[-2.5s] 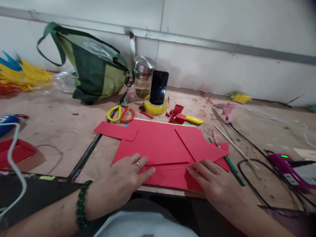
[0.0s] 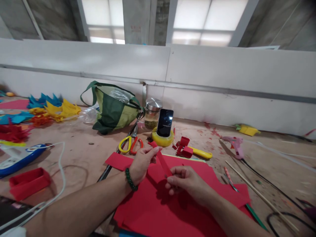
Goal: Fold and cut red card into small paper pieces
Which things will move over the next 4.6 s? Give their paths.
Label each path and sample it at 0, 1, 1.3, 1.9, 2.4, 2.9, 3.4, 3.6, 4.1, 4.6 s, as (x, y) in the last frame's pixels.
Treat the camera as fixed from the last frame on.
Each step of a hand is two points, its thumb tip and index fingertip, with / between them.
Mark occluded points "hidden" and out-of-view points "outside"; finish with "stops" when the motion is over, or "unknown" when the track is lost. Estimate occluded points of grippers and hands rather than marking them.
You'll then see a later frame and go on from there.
narrow red card strip: (164, 166) (170, 190) (173, 186) (173, 156) (167, 151) stops
left hand: (162, 147)/(162, 151) (182, 175)/(183, 186) (182, 182)/(180, 189) (178, 173)/(172, 178) (174, 166)/(172, 169) (174, 166)/(170, 168) (174, 167)/(172, 170) (174, 167)/(172, 172) (176, 167)/(170, 176) (174, 166)/(168, 175)
right hand: (166, 179)/(170, 182) (176, 161)/(180, 169) (178, 159)/(181, 166) (192, 148)/(190, 150) (168, 171)/(170, 178) (177, 175)/(169, 172) (174, 170)/(171, 172) (173, 169)/(172, 172) (172, 170)/(174, 173) (171, 168)/(175, 175)

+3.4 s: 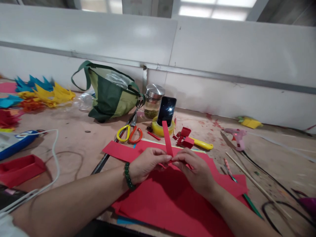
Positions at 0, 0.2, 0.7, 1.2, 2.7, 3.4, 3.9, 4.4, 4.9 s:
narrow red card strip: (167, 141) (170, 141) (168, 143) (168, 142) (189, 156) (190, 158) (195, 183) (187, 200) (204, 183)
left hand: (175, 158)/(172, 161) (175, 157)/(173, 162) (177, 158)/(171, 166) (175, 157)/(168, 165) (179, 165)/(176, 172) (174, 168)/(171, 180) (174, 164)/(174, 176) (177, 161)/(179, 173) (175, 168)/(176, 180)
right hand: (175, 161)/(172, 163) (174, 159)/(173, 163) (173, 160)/(175, 164) (172, 159)/(175, 165) (175, 167)/(178, 168) (173, 165)/(173, 171) (180, 168)/(173, 163) (182, 175)/(172, 164) (182, 169)/(176, 165)

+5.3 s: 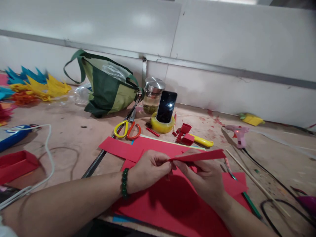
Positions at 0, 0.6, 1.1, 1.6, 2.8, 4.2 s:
narrow red card strip: (197, 157) (178, 200) (172, 165) (171, 164) (191, 161) (169, 172)
left hand: (174, 165)/(174, 175) (172, 162)/(169, 174) (174, 161)/(175, 173) (172, 168)/(168, 179) (169, 162)/(171, 171) (173, 159)/(175, 168)
right hand: (177, 161)/(176, 164) (182, 179)/(171, 171) (181, 164)/(178, 160) (173, 162)/(175, 168) (176, 161)/(175, 162) (181, 163)/(178, 159)

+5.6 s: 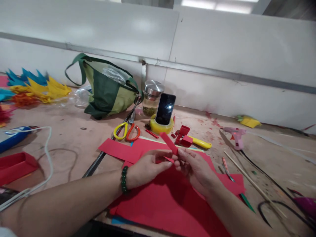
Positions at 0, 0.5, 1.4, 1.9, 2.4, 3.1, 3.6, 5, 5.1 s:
narrow red card strip: (170, 145) (176, 153) (184, 159) (172, 178) (176, 177) (171, 180) (177, 163) (179, 157) (179, 157)
left hand: (175, 161)/(175, 154) (168, 160)/(172, 166) (170, 163)/(172, 175) (170, 160)/(167, 171) (171, 158)/(171, 168) (173, 161)/(177, 165) (171, 159)/(175, 169) (170, 167)/(173, 173) (169, 167)/(174, 173)
right hand: (178, 149)/(177, 154) (167, 161)/(171, 160) (172, 160)/(171, 163) (177, 173)/(165, 166) (177, 171)/(166, 162) (176, 174)/(167, 166) (177, 165)/(174, 161) (172, 161)/(173, 163) (173, 160)/(173, 163)

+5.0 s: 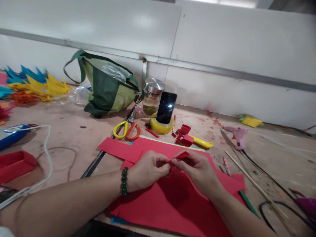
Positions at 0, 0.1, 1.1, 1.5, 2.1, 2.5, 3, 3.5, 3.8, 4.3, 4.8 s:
narrow red card strip: (180, 157) (180, 157) (173, 172) (167, 165) (170, 163) (181, 146) (171, 155) (177, 159) (171, 167) (171, 171) (171, 165)
left hand: (170, 167)/(174, 173) (170, 167)/(175, 173) (177, 160)/(179, 164) (173, 156)/(176, 165) (173, 167)/(172, 175) (176, 160)/(176, 153) (171, 160)/(169, 169) (169, 164)/(166, 174) (169, 163)/(164, 175) (173, 161)/(170, 175) (172, 159)/(173, 172)
right hand: (173, 160)/(174, 163) (174, 160)/(174, 163) (178, 175)/(169, 166) (182, 174)/(171, 163) (173, 162)/(175, 167) (185, 148)/(184, 152) (171, 161)/(172, 158) (173, 160)/(173, 165) (176, 170)/(170, 166) (177, 174)/(169, 168) (178, 175)/(168, 167)

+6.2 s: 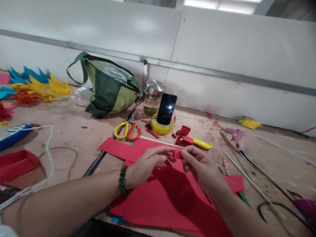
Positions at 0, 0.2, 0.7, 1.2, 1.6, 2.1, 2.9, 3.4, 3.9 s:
narrow red card strip: (178, 155) (171, 155) (171, 162) (172, 160) (170, 164) (169, 157) (175, 162) (175, 162) (172, 160)
left hand: (172, 160)/(178, 158) (180, 162)/(182, 167) (172, 163)/(170, 174) (170, 160)/(168, 172) (174, 160)/(171, 174) (172, 161)/(175, 170) (175, 159)/(179, 170) (178, 166)/(181, 171) (176, 163)/(181, 160)
right hand: (181, 152)/(181, 158) (178, 154)/(176, 158) (174, 161)/(173, 164) (175, 160)/(173, 163) (177, 174)/(169, 164) (176, 171)/(168, 160) (178, 161)/(177, 163) (178, 161)/(174, 163) (175, 164)/(170, 154)

